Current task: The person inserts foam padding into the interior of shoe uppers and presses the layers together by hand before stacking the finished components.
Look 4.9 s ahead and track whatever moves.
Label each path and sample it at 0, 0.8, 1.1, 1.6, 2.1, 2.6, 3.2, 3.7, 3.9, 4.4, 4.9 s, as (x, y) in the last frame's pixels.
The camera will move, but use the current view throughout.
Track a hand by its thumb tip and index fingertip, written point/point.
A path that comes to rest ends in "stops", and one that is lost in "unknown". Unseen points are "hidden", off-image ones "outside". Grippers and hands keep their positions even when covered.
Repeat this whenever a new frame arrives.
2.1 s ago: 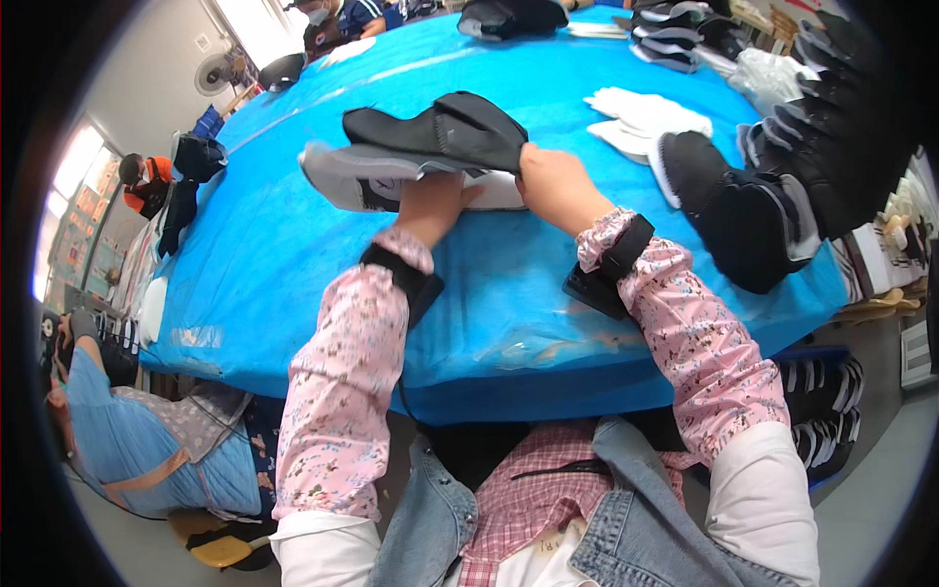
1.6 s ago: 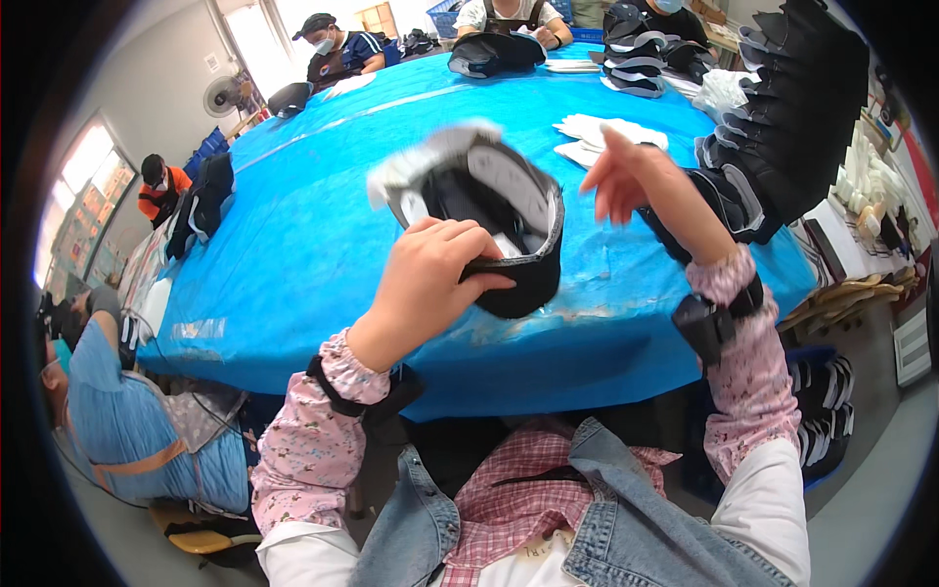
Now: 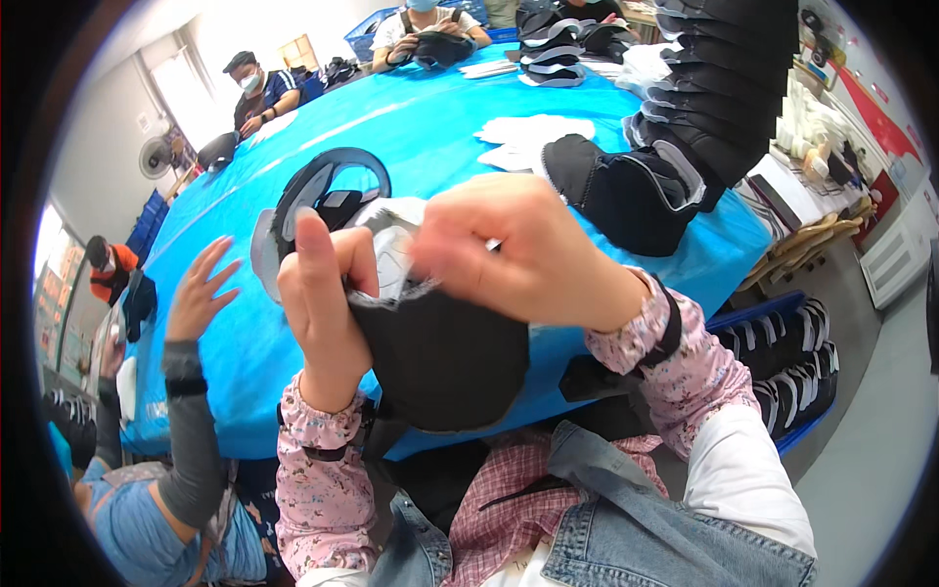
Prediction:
black shoe upper with grey lining: (437, 345) (677, 156) (664, 147) (659, 166) (623, 170) (606, 156) stops
black shoe upper with grey lining: (315, 205) (315, 205) (315, 205) (315, 205) (315, 205) (315, 205) (315, 205) (315, 205) (304, 220) (313, 221) (374, 154)
white foam padding piece: hidden hidden hidden hidden hidden hidden (527, 145) (499, 162) (487, 178) (491, 176) (483, 173)
left hand: (301, 228)/(353, 299) (500, 220)/(497, 183) (566, 263)/(566, 221) (634, 267)/(624, 213) (537, 243)/(542, 225) (424, 221)/(438, 214) (424, 219)/(439, 214) (423, 216)/(437, 210) (399, 204)/(403, 188) (358, 237)/(328, 205) (396, 207)/(400, 177)
right hand: (408, 253)/(460, 265) (730, 215)/(714, 202) (718, 210)/(702, 202) (712, 229)/(693, 226) (660, 193)/(661, 148) (465, 165)/(471, 150) (499, 144)/(499, 131) (461, 174)/(460, 168) (443, 214)/(439, 202) (448, 210)/(440, 199) (446, 194)/(445, 150)

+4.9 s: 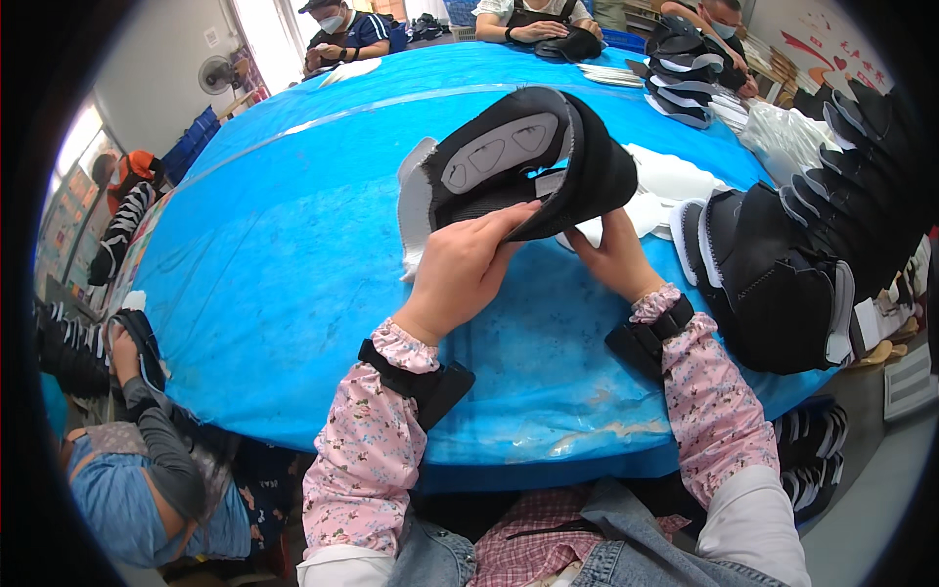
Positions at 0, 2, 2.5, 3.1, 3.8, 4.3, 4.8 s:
black shoe upper with grey lining: (514, 169) (467, 165) (464, 166) (465, 167) (479, 243) (486, 239) (546, 132)
left hand: (517, 241)/(534, 207) (464, 191)/(467, 174) (458, 189)/(470, 179) (467, 194)/(466, 165) (496, 222)/(497, 209) (491, 226)/(490, 228) (456, 195)/(484, 191)
right hand: (567, 230)/(581, 178) (555, 248)/(573, 211) (556, 247)/(573, 211) (560, 245)/(575, 210) (583, 205)/(581, 165) (569, 223)/(576, 178) (665, 174)/(644, 160)

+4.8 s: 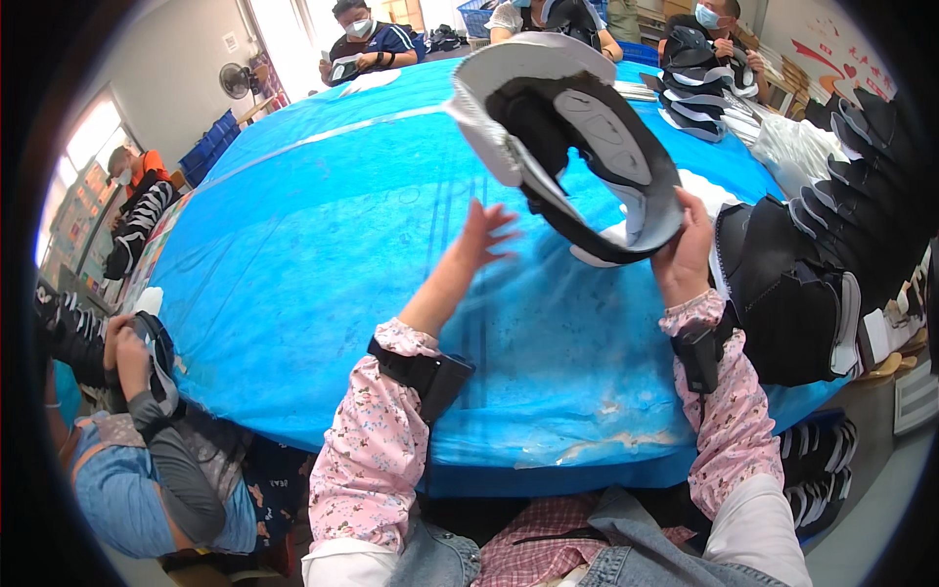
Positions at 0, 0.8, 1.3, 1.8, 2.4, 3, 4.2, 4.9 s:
black shoe upper with grey lining: (569, 147) (570, 129) (511, 169) (496, 164) (512, 165) (558, 167) (591, 172) (583, 160)
white foam padding piece: (609, 247) (609, 247) (609, 247) (634, 239) (639, 250) (569, 276) (540, 273) (548, 238)
left hand: (484, 204)/(509, 202) (497, 212)/(486, 167) (485, 208)/(465, 183) (459, 200)/(445, 179) (465, 206)/(439, 170) (480, 206)/(493, 184) (545, 250)/(535, 246) (531, 244)/(525, 228)
right hand: (682, 189)/(662, 175) (593, 224)/(606, 213) (577, 244)/(585, 210) (598, 244)/(606, 235) (627, 212)/(615, 197) (596, 231)/(587, 251) (539, 286)/(523, 289) (560, 254)/(541, 254)

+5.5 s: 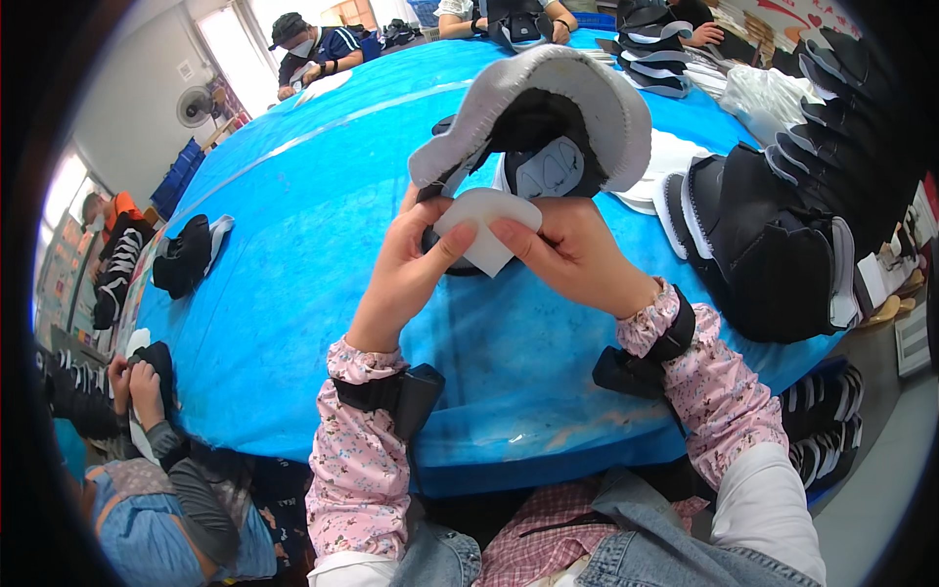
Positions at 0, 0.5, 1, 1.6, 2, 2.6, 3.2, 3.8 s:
black shoe upper with grey lining: (531, 139) (531, 140) (529, 140) (528, 149) (558, 157) (561, 158) (563, 158) (514, 166)
white foam padding piece: (489, 225) (491, 227) (490, 226) (502, 224) (501, 239) (502, 238) (498, 224) (508, 248)
left hand: (474, 228)/(471, 216) (477, 228)/(470, 220) (480, 232)/(466, 218) (440, 224)/(469, 162) (460, 233)/(491, 170) (459, 234)/(495, 172) (530, 268)/(565, 246) (505, 259)/(501, 200)
right hand: (494, 236)/(517, 250) (503, 228)/(531, 235) (512, 217)/(529, 229) (514, 211)/(541, 231) (506, 222)/(535, 240) (508, 221)/(532, 238) (500, 247)/(509, 245) (505, 240)/(518, 243)

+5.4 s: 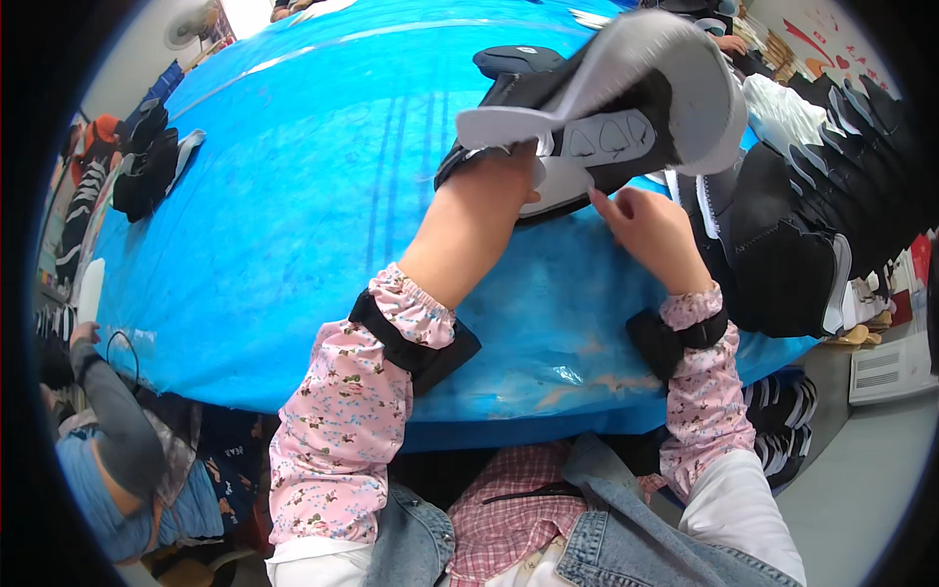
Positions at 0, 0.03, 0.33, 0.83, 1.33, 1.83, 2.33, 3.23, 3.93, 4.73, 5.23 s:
black shoe upper with grey lining: (602, 125) (594, 118) (484, 97) (370, 177) (370, 172) (374, 174) (385, 171) (378, 169) (374, 161) (536, 91) (627, 170)
white foam padding piece: (558, 185) (550, 183) (526, 179) (456, 198) (467, 197) (471, 198) (484, 196) (468, 205) (468, 206) hidden hidden
left hand: (527, 190)/(521, 159) (525, 190)/(520, 149) (515, 189)/(510, 138) (452, 212)/(438, 191) (437, 182)/(427, 185) (440, 182)/(427, 178) (444, 196)/(429, 162) (435, 183)/(432, 161) (439, 172)/(440, 158) (561, 158)/(549, 138) outside
right hand: (592, 202)/(614, 208) (592, 201)/(615, 208) (551, 160)/(562, 155) (470, 171)/(473, 166) (485, 163)/(483, 147) (503, 170)/(507, 144) (514, 173)/(511, 152) (506, 186)/(504, 147) (502, 185)/(502, 163) (577, 123)/(589, 156) outside/(628, 90)

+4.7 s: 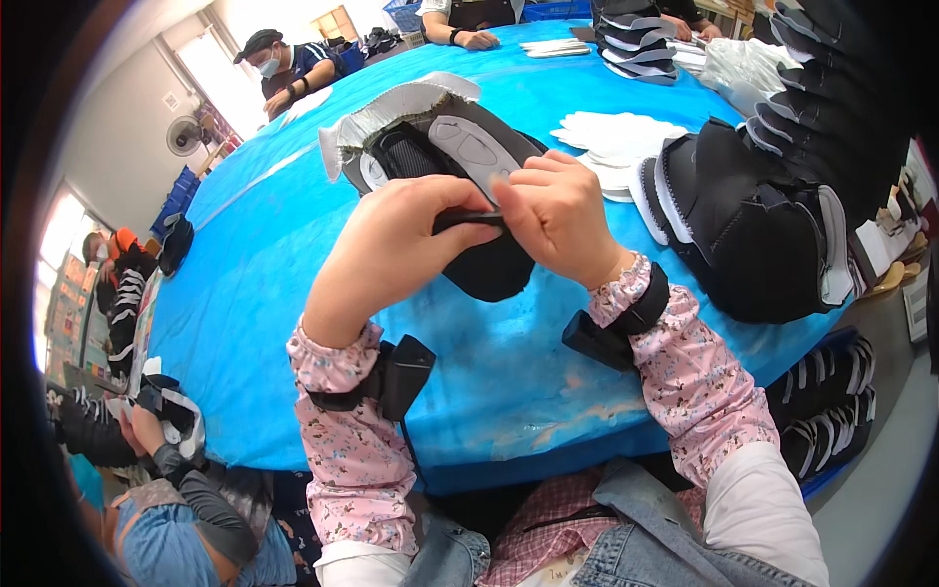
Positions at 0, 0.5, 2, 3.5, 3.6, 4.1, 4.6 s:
black shoe upper with grey lining: (448, 176) (461, 260) (489, 279) (482, 313) (483, 313) (488, 311) (480, 313)
left hand: (485, 229)/(473, 212) (363, 70)/(434, 75) (309, 89)/(447, 189) (310, 124)/(417, 190) (312, 113)/(411, 218) (322, 105)/(399, 225) (310, 117)/(389, 228)
right hand: (488, 193)/(519, 213) (435, 78)/(452, 185) outside/(546, 167) (586, 27)/(548, 212) (589, 26)/(551, 211) (583, 31)/(548, 199) (596, 17)/(537, 192)

